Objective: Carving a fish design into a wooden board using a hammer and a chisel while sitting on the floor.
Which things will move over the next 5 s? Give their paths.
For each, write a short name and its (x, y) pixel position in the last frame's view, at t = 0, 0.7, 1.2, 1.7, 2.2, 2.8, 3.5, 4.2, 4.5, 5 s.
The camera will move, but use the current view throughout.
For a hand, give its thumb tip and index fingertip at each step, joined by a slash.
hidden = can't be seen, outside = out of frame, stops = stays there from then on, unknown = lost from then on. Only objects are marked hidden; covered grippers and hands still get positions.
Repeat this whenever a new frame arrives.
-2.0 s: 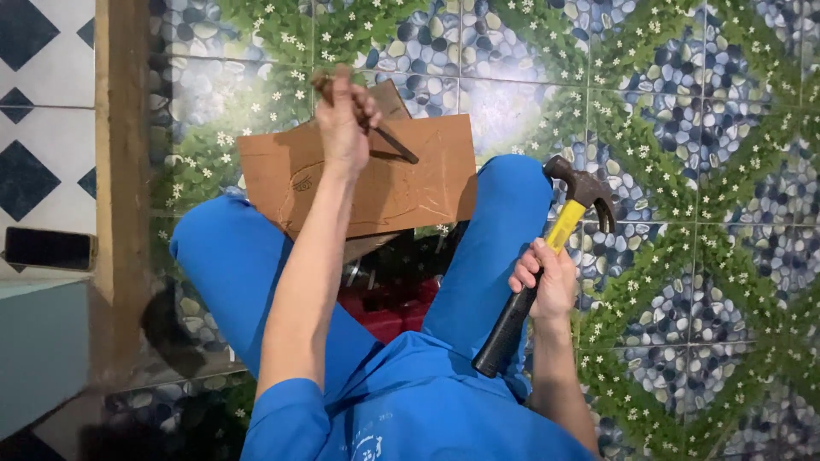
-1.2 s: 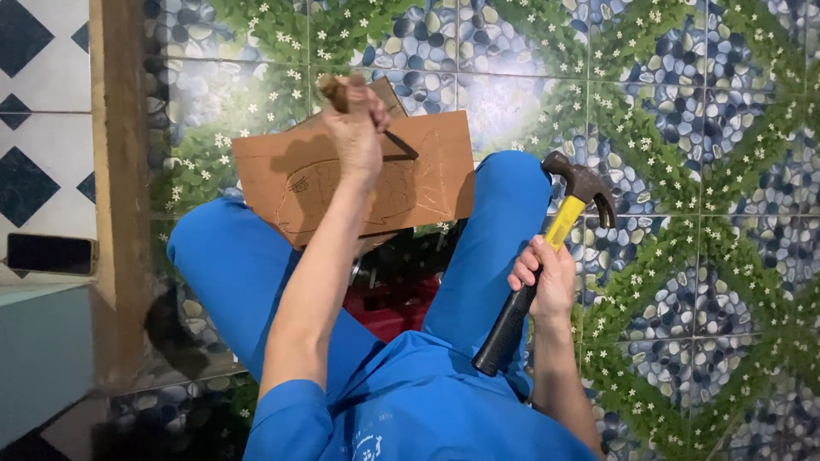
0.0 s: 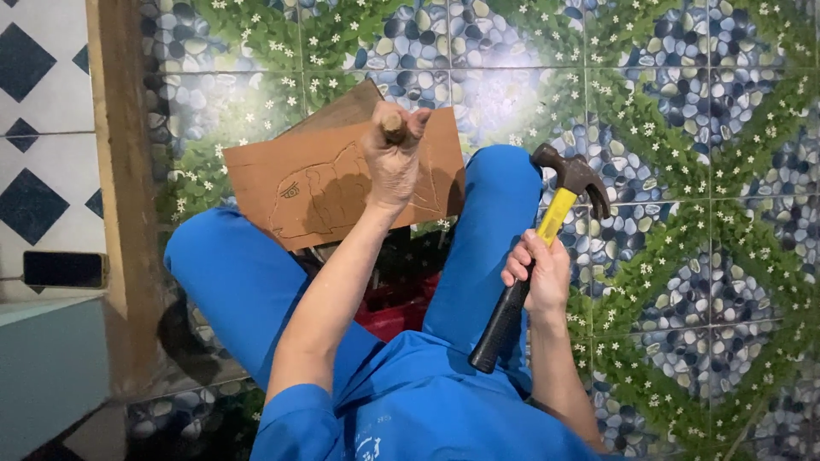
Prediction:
claw hammer with yellow and black handle: (542, 242) (542, 242) (540, 241) (550, 197) (492, 171) (500, 172) (506, 187) (509, 219) stops
chisel with wooden handle: (398, 138) (390, 135) (403, 136) (407, 133) (412, 129) (418, 125) (415, 134) (374, 145) (364, 140) (333, 174)
left hand: (431, 102)/(413, 131) (412, 96)/(403, 125) (430, 97)/(413, 129) (431, 96)/(421, 129) (439, 102)/(431, 115) (443, 108)/(436, 128) (433, 114)/(434, 126) (408, 159)/(387, 131) (407, 129)/(376, 124) (365, 175)/(349, 157)
right hand: (531, 232)/(532, 239) (530, 231)/(531, 239) (525, 231)/(527, 241) (508, 200)/(512, 206) (468, 184)/(490, 175) (480, 192)/(497, 178) (485, 196)/(490, 187) (494, 208)/(496, 217) stops

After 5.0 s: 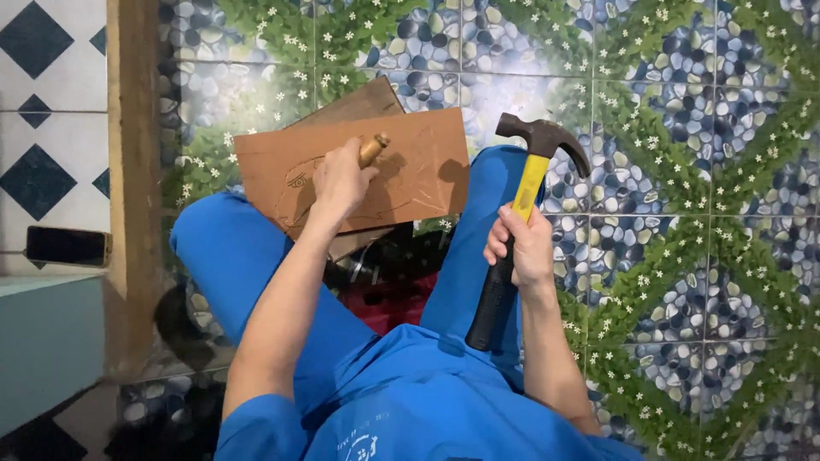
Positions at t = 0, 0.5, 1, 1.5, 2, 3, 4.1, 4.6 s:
claw hammer with yellow and black handle: (519, 218) (518, 215) (520, 216) (523, 216) (522, 215) (519, 215) (527, 175) (537, 172)
chisel with wooden handle: (345, 174) (398, 247) (408, 145) (412, 127) (415, 128) (426, 138) (434, 142) (433, 147)
left hand: (376, 176)/(361, 158) (415, 258)/(432, 213) (441, 137)/(430, 114) (439, 107)/(427, 114) (447, 112)/(432, 117) (472, 118)/(447, 137) (475, 127)/(457, 139) (470, 127)/(460, 141)
right hand: (505, 207)/(508, 215) (504, 207)/(507, 213) (505, 207)/(508, 215) (509, 210)/(509, 210) (508, 209)/(508, 210) (503, 205)/(506, 213) (505, 185)/(521, 159) (500, 187)/(518, 165)

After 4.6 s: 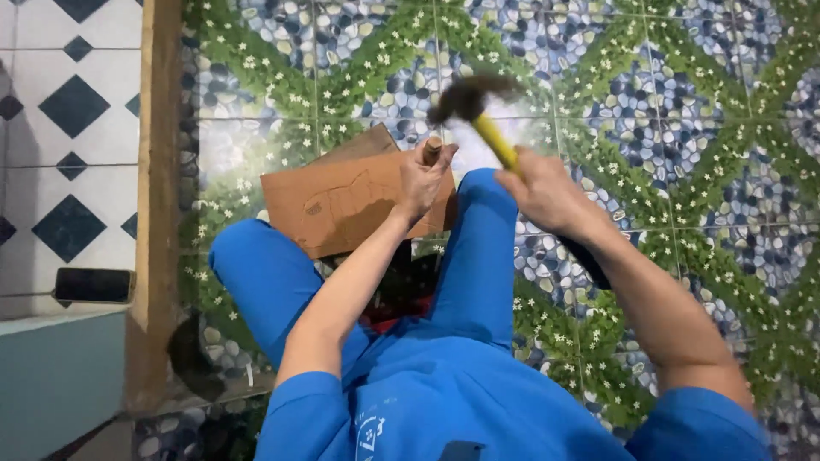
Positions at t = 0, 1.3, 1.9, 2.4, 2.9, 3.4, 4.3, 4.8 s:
claw hammer with yellow and black handle: (515, 169) (522, 197) (520, 201) (534, 221) (520, 224) (538, 213) (520, 223) (521, 240)
chisel with wooden handle: (428, 164) (428, 166) (427, 170) (432, 189) (435, 185) (436, 183) (424, 158) (407, 151)
left hand: (457, 144)/(450, 156) (465, 150)/(454, 168) (458, 155)/(446, 169) (463, 173)/(445, 191) (464, 171)/(450, 188) (463, 164)/(454, 182) (453, 134)/(436, 153) (423, 114)/(417, 131)
right hand: (487, 183)/(500, 167) (504, 194)/(510, 206) (505, 200)/(510, 213) (517, 226)/(517, 234) (501, 227)/(501, 239) (515, 218)/(514, 227) (502, 219)/(503, 235) (507, 231)/(508, 245)

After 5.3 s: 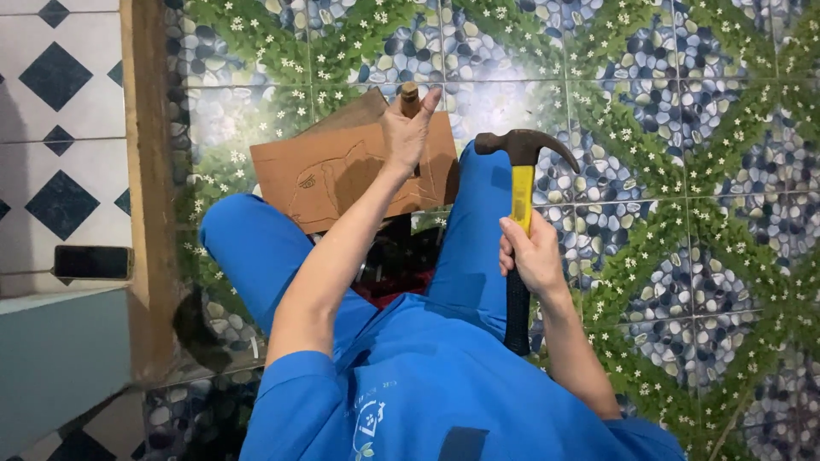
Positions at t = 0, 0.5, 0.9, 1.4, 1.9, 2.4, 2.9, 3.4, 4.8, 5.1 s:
claw hammer with yellow and black handle: (520, 227) (521, 225) (519, 225) (519, 224) (517, 223) (515, 224) (514, 223) (525, 220) (502, 207) (517, 214)
chisel with wooden handle: (411, 124) (417, 127) (419, 132) (419, 139) (421, 139) (423, 141) (424, 152) (430, 161) (429, 165) (408, 123)
left hand: (436, 95)/(427, 113) (457, 98)/(440, 125) (460, 106)/(443, 129) (462, 112)/(443, 140) (464, 113)/(444, 140) (458, 119)/(437, 145) (459, 128)/(433, 155) (462, 136)/(447, 160) (458, 145)/(443, 174) (436, 92)/(422, 110)
right hand: (503, 222)/(506, 227) (505, 217)/(504, 231) (502, 216)/(502, 232) (501, 216)/(501, 234) (500, 218)/(501, 234) (498, 219)/(499, 235) (498, 221)/(497, 238) (499, 223)/(503, 238) (483, 212)/(500, 217) (502, 199)/(501, 221)

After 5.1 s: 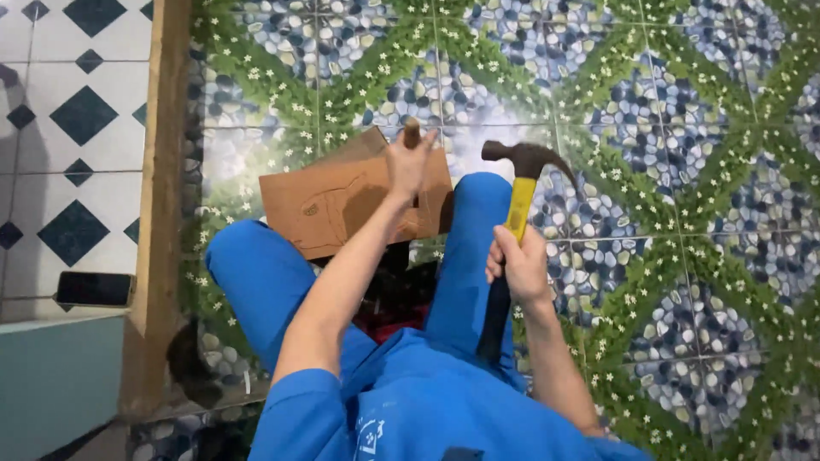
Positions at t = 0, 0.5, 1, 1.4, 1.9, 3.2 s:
claw hammer with yellow and black handle: (514, 237) (498, 243) (497, 242) (498, 240) (502, 240) (522, 221)
chisel with wooden handle: (413, 156) (383, 188) (383, 199) (382, 196) (412, 149) (446, 173)
left hand: (438, 129)/(425, 145) (420, 202)/(396, 189) (423, 194)/(402, 180) (418, 197)/(402, 178) (438, 144)/(435, 137) (478, 164)/(465, 171)
right hand: (499, 223)/(499, 243) (485, 230)/(486, 238) (485, 230)/(484, 238) (483, 231)/(485, 237) (489, 231)/(490, 238) (499, 230)/(506, 237)

